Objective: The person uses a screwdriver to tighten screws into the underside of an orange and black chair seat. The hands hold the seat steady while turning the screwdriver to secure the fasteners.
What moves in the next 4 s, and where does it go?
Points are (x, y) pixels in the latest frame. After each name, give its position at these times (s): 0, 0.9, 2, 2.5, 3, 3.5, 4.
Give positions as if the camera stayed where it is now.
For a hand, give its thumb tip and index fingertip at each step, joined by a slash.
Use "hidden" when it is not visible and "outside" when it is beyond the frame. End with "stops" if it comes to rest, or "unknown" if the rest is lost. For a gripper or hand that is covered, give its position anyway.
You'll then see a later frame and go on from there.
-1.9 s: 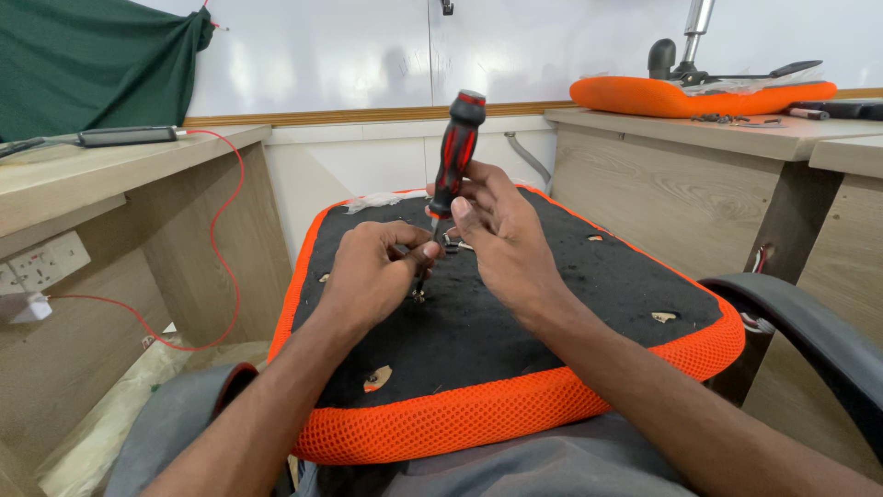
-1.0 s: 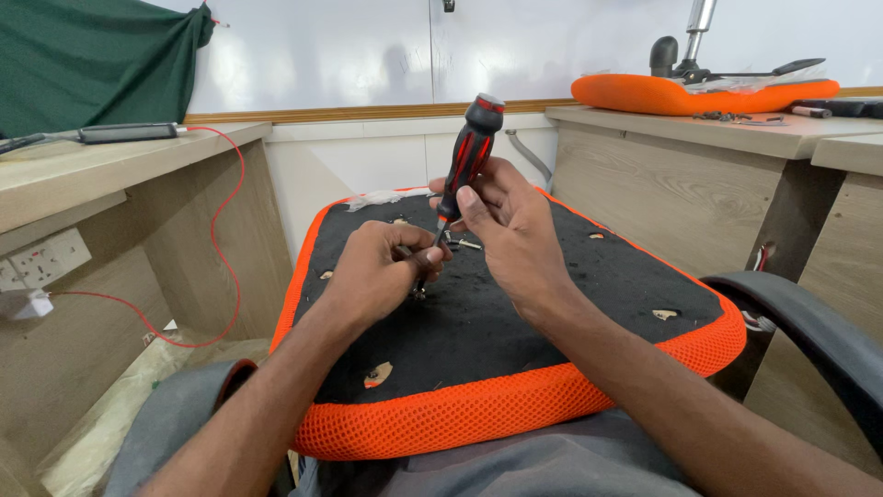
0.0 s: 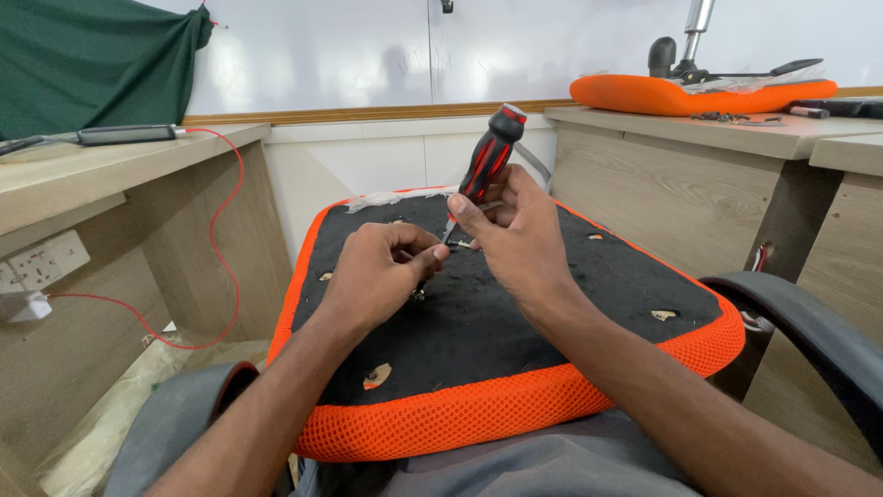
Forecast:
right hand: (453, 199)/(466, 192) (463, 187)/(454, 176) (446, 202)/(464, 195) (467, 187)/(453, 181) (457, 190)/(455, 178) (451, 199)/(462, 193) (450, 196)/(449, 182)

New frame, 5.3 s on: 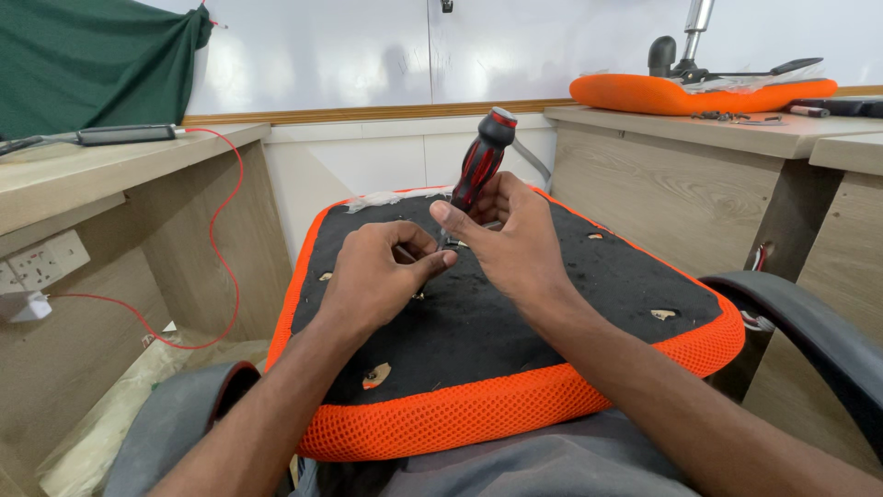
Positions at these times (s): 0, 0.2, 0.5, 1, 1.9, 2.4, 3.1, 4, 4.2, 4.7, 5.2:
red and black screwdriver: (466, 192) (471, 194) (447, 186) (468, 191) (467, 195) (467, 193) (473, 196) (471, 196) (473, 196) (461, 192) (464, 194)
left hand: (451, 257)/(430, 258) (451, 260)/(434, 259) (433, 250)/(434, 262) (444, 254)/(433, 252) (445, 259)/(435, 267) (442, 256)/(436, 266) (445, 258)/(437, 268) (449, 263)/(431, 263) (450, 263)/(437, 261) (438, 258)/(436, 269) (453, 272)/(425, 266)
right hand: (435, 209)/(460, 206) (439, 202)/(450, 202) (455, 203)/(447, 182) (447, 200)/(460, 204) (448, 198)/(447, 183) (450, 202)/(465, 191) (455, 197)/(472, 191) (453, 197)/(472, 196) (447, 198)/(461, 198) (454, 211)/(456, 195) (437, 212)/(458, 211)

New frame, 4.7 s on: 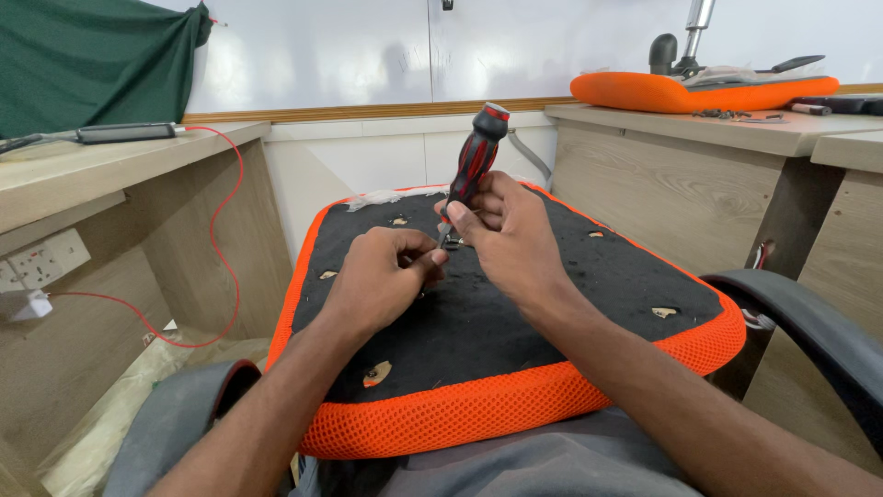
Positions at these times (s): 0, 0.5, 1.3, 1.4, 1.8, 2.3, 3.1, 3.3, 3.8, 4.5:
red and black screwdriver: (462, 189) (465, 191) (471, 191) (470, 193) (455, 187) (471, 193) (462, 191) (453, 187) (432, 186) (431, 185)
left hand: (439, 255)/(437, 267) (454, 269)/(425, 263) (452, 264)/(432, 259) (451, 269)/(427, 264) (441, 264)/(430, 259) (448, 266)/(430, 260) (449, 264)/(431, 263) (444, 263)/(431, 261) (429, 251)/(435, 264) (421, 256)/(432, 264)
right hand: (455, 208)/(457, 192) (438, 209)/(459, 208) (445, 207)/(462, 208) (442, 207)/(462, 209) (454, 206)/(448, 179) (440, 208)/(462, 203) (437, 212)/(455, 202) (441, 209)/(445, 204) (448, 199)/(435, 179) (417, 203)/(416, 195)

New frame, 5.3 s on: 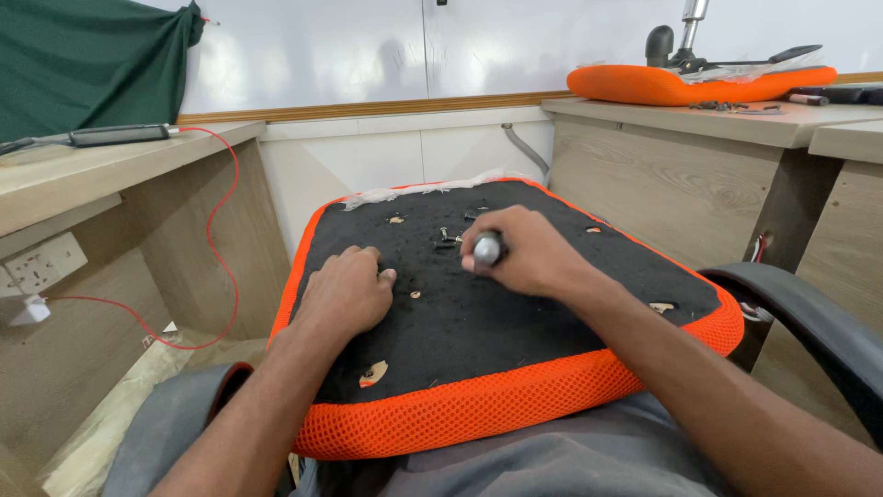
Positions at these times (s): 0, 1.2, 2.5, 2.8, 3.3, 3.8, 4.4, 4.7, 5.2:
red and black screwdriver: (484, 251) (472, 268) (622, 211) (619, 206) (607, 206) (613, 204) (561, 186) (439, 198) (419, 234)
orange and black chair seat: (495, 304) (495, 304) (493, 297) (496, 293) (489, 283) (491, 301) (493, 307) stops
small metal screw: hidden (402, 302) (330, 273) (333, 268) (331, 260) (319, 262) (304, 265) (313, 237) (298, 256)
left hand: (388, 274)/(374, 269) (420, 322)/(410, 310) (336, 278)/(324, 281) (336, 278)/(316, 284) (337, 271)/(313, 275) (276, 286)/(277, 302) (304, 277)/(292, 276) (316, 250)/(310, 250) (303, 273)/(291, 263)
right hand: (468, 265)/(469, 252) (496, 282)/(458, 274) (609, 220)/(593, 213) (598, 214)/(588, 213) (591, 214)/(583, 205) (592, 205)/(586, 206) (531, 207)/(531, 192) (412, 215)/(415, 202) (390, 251)/(395, 226)

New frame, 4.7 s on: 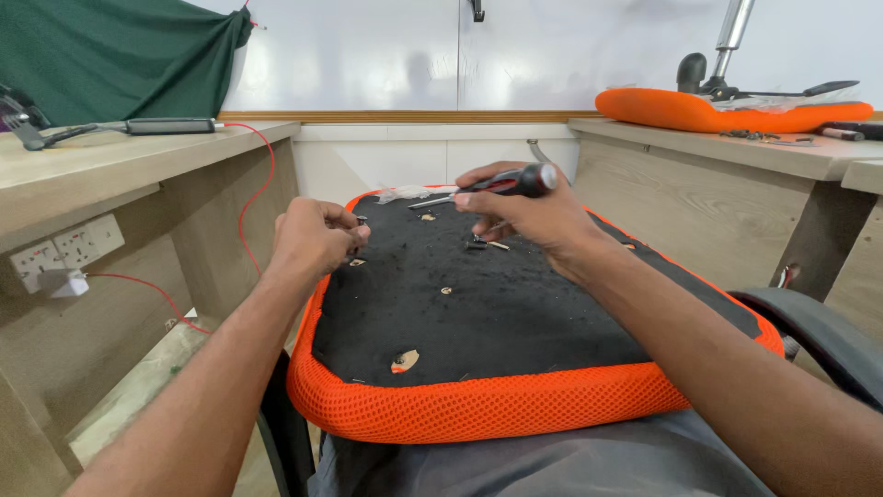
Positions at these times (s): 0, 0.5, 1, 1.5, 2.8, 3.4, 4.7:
red and black screwdriver: (488, 189) (466, 222) (460, 236) (457, 240) (447, 260) (447, 261) (446, 267)
small metal screw: (360, 220) (344, 236) (360, 240) (355, 238) (353, 246) stops
left hand: (363, 231)/(357, 231) (349, 252)/(338, 242) (362, 254)/(363, 248) (368, 251)/(355, 245) (357, 257)/(355, 245) (363, 262)/(362, 254) (356, 263)/(360, 251)
right hand: (463, 203)/(464, 192) (438, 235)/(443, 213) (434, 255)/(436, 233) (434, 261)/(437, 237) (427, 286)/(424, 257) (431, 287)/(422, 259) (435, 290)/(420, 262)

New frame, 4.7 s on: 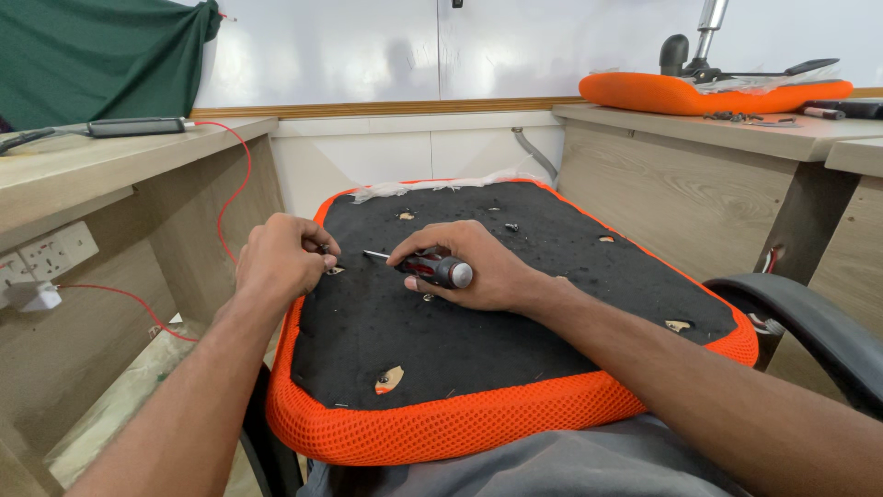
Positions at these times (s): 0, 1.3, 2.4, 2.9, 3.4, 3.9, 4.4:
red and black screwdriver: (417, 265) (415, 267) (415, 267) (415, 268) (416, 268) (416, 265) (419, 240)
right hand: (406, 290)/(390, 261) (408, 292)/(390, 263) (407, 293)/(389, 264) (409, 292)/(389, 264) (408, 294)/(388, 265) (403, 291)/(388, 263) (398, 266)/(399, 237)

